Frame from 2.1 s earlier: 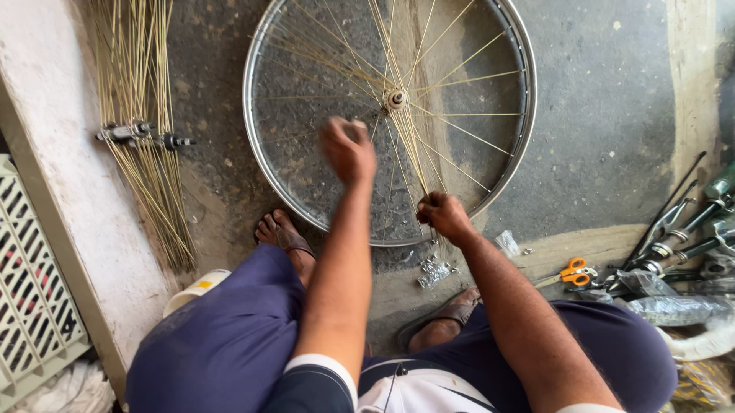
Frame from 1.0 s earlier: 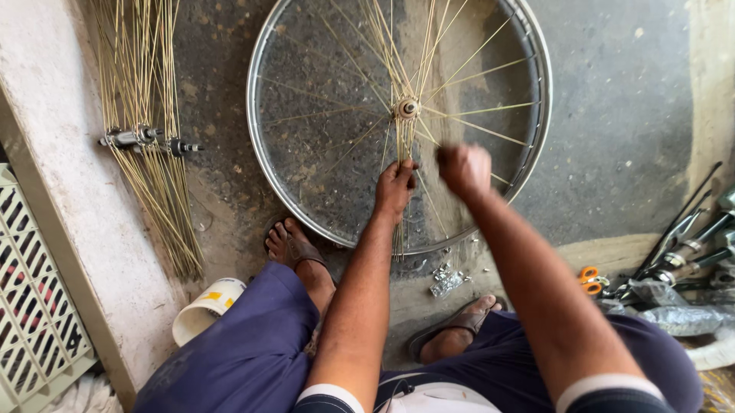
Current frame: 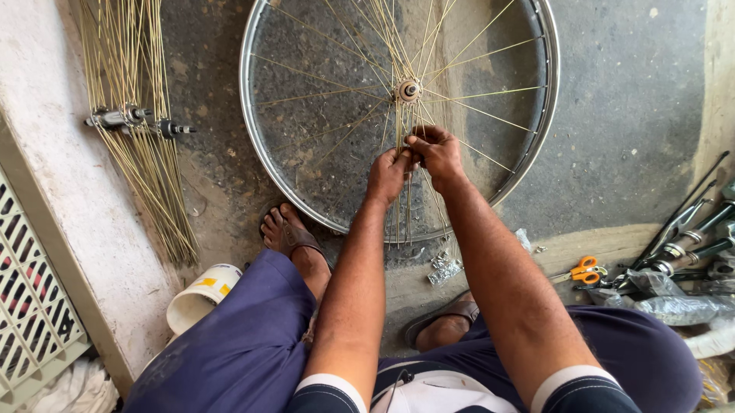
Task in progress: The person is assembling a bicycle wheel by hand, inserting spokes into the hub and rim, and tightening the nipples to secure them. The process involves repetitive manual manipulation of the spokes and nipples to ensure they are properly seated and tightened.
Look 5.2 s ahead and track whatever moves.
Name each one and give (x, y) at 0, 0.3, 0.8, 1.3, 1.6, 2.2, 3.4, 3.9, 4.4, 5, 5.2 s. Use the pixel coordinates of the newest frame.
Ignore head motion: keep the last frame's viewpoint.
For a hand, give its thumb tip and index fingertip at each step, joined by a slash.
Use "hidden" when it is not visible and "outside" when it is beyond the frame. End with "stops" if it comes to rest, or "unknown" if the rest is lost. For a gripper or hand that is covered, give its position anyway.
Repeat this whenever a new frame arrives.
left hand: (409, 150)/(415, 159) (410, 153)/(409, 152) (406, 151)/(385, 134) (390, 141)/(389, 139) (390, 145)/(385, 136) (388, 149)/(379, 136) (401, 156)/(397, 141) (393, 126)/(382, 128) (382, 115)/(388, 117) (360, 89)/(370, 82) (362, 87)/(371, 78)
right hand: (412, 137)/(414, 129) (414, 142)/(418, 136) (447, 139)/(457, 120) (407, 157)/(406, 153) (398, 155)/(399, 156) (395, 164)/(397, 163) (405, 178)/(409, 171) (392, 194)/(390, 193) (395, 201)/(391, 197) (403, 201)/(395, 197) (404, 202)/(396, 198)

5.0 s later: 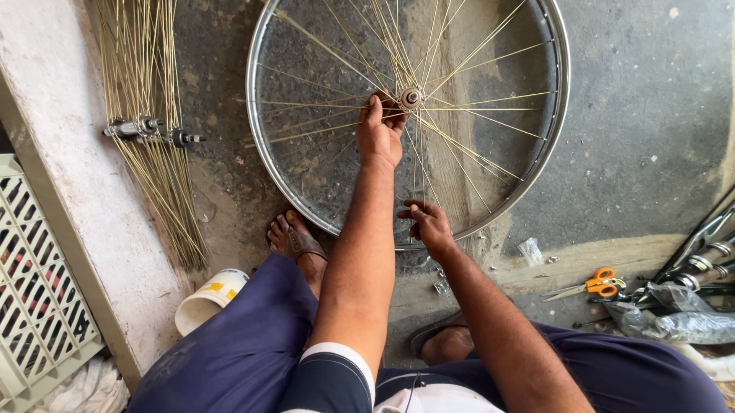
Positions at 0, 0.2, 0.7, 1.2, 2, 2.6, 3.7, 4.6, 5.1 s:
spoked bicycle wheel with silver rim: (410, 101) (410, 101) (411, 103) (413, 103) (410, 102) (406, 104) (413, 105) (418, 106) (423, 119)
left hand: (372, 98)/(382, 90) (374, 95)/(383, 86) (377, 95)/(386, 92) (378, 92)/(392, 89) (378, 98)/(386, 87) (376, 106)/(383, 103) (403, 176)/(398, 185) (436, 186)/(436, 190) (439, 185)/(424, 170)
right hand: (413, 208)/(405, 203) (414, 208)/(407, 204) (416, 207)/(408, 206) (415, 207)/(408, 204) (416, 204)/(415, 202) (445, 170)/(449, 175) (408, 210)/(406, 207) (457, 233)/(450, 226) (503, 218)/(524, 213)

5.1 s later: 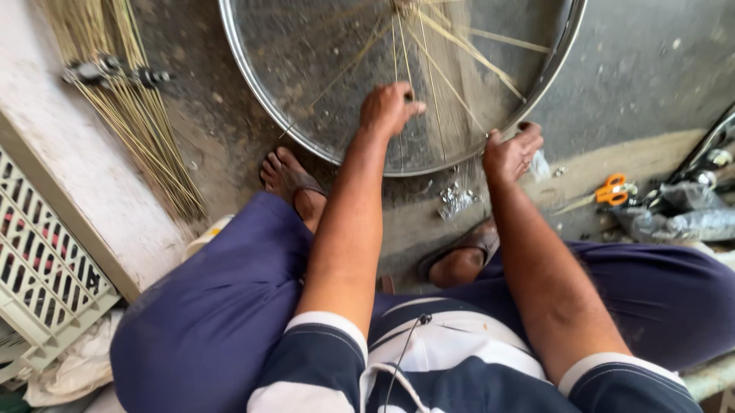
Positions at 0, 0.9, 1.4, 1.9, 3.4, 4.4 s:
spoked bicycle wheel with silver rim: (402, 34) (393, 58) (397, 50) (394, 47) (404, 44) (402, 44)
left hand: (424, 108)/(408, 94) (414, 107)/(399, 91) (422, 152)/(413, 147) (459, 144)/(449, 137) stops
right hand: (495, 138)/(517, 129) (465, 172)/(463, 177) (454, 183)/(459, 179) (460, 167)/(462, 165) (461, 166)/(477, 166) (463, 166)/(467, 162)

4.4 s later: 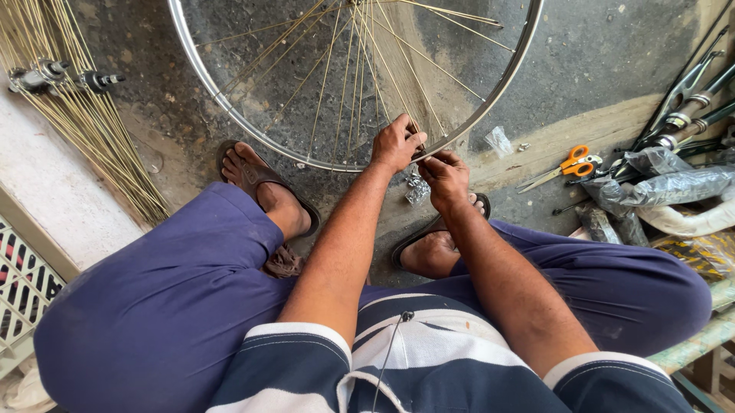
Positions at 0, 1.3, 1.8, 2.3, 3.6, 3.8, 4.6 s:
spoked bicycle wheel with silver rim: (356, 34) (353, 1) outside outside (354, 14) (354, 15) (339, 16)
left hand: (424, 136)/(414, 133) (427, 146)/(416, 129) (426, 143)/(413, 126) (426, 139)/(411, 120) (431, 144)/(417, 128) (434, 140)/(414, 128) (396, 125)/(386, 126)
right hand: (429, 158)/(432, 154) (425, 159)/(427, 150) (422, 157)/(425, 150) (421, 157)/(427, 148) (425, 159)/(430, 147) (430, 154)/(434, 144) (445, 127)/(477, 97)

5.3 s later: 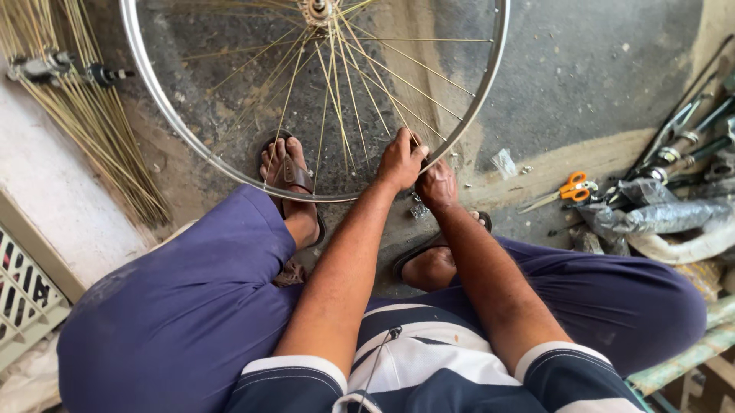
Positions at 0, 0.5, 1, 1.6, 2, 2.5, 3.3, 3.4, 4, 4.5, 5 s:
spoked bicycle wheel with silver rim: (318, 44) (315, 46) (314, 49) (319, 47) (312, 50) (320, 16) (334, 20) (331, 20) (331, 21) (327, 20) (317, 23)
left hand: (425, 146)/(414, 138) (426, 144)/(415, 139) (425, 143)/(416, 138) (428, 148)/(421, 138) (428, 144)/(417, 131) (428, 148)/(414, 132) (434, 146)/(419, 134) (433, 150)/(420, 135) (433, 150)/(414, 140) (365, 89)/(346, 87) (331, 81)/(323, 81)
right hand: (421, 165)/(417, 159) (431, 175)/(430, 165) (432, 165)/(441, 160) (430, 159)/(443, 159) (438, 174)/(441, 165) (421, 184)/(420, 180) (456, 167)/(455, 156) (461, 160)/(455, 150) (462, 153)/(456, 142) (445, 152)/(435, 154) (396, 184)/(392, 181)

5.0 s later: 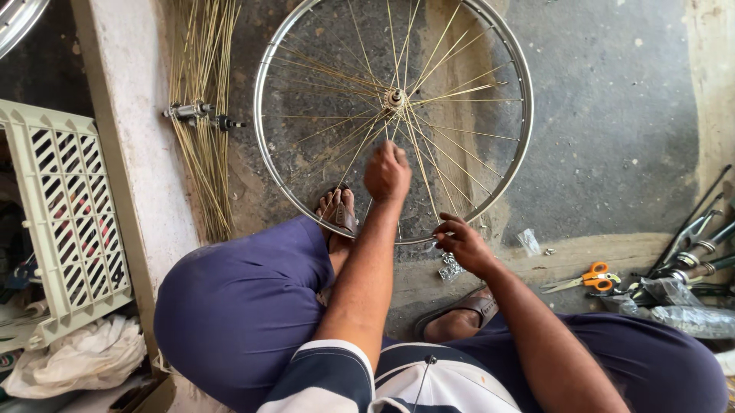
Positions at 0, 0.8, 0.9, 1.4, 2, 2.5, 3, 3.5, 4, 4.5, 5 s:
spoked bicycle wheel with silver rim: (394, 106) (406, 114) (407, 115) (399, 119) (395, 115) (399, 114) (404, 109) (400, 121) (391, 124) (401, 124) (403, 122)
left hand: (396, 147)/(389, 146) (370, 110)/(356, 104) (374, 113)/(357, 107) (359, 112)/(359, 106) (362, 105)/(361, 98) (364, 114)/(353, 106) (416, 181)/(409, 186) (430, 223)/(420, 214) (452, 217)/(445, 211) (462, 215)/(453, 208) (464, 217)/(453, 212)
right hand: (439, 235)/(434, 233) (423, 257)/(418, 256) (421, 262)/(418, 260) (409, 271)/(408, 269) (408, 266)/(404, 264) (405, 261)/(402, 259) (406, 271)/(405, 268) (441, 255)/(439, 251) (463, 252)/(461, 247) (463, 235)/(478, 236) (464, 229)/(476, 231)

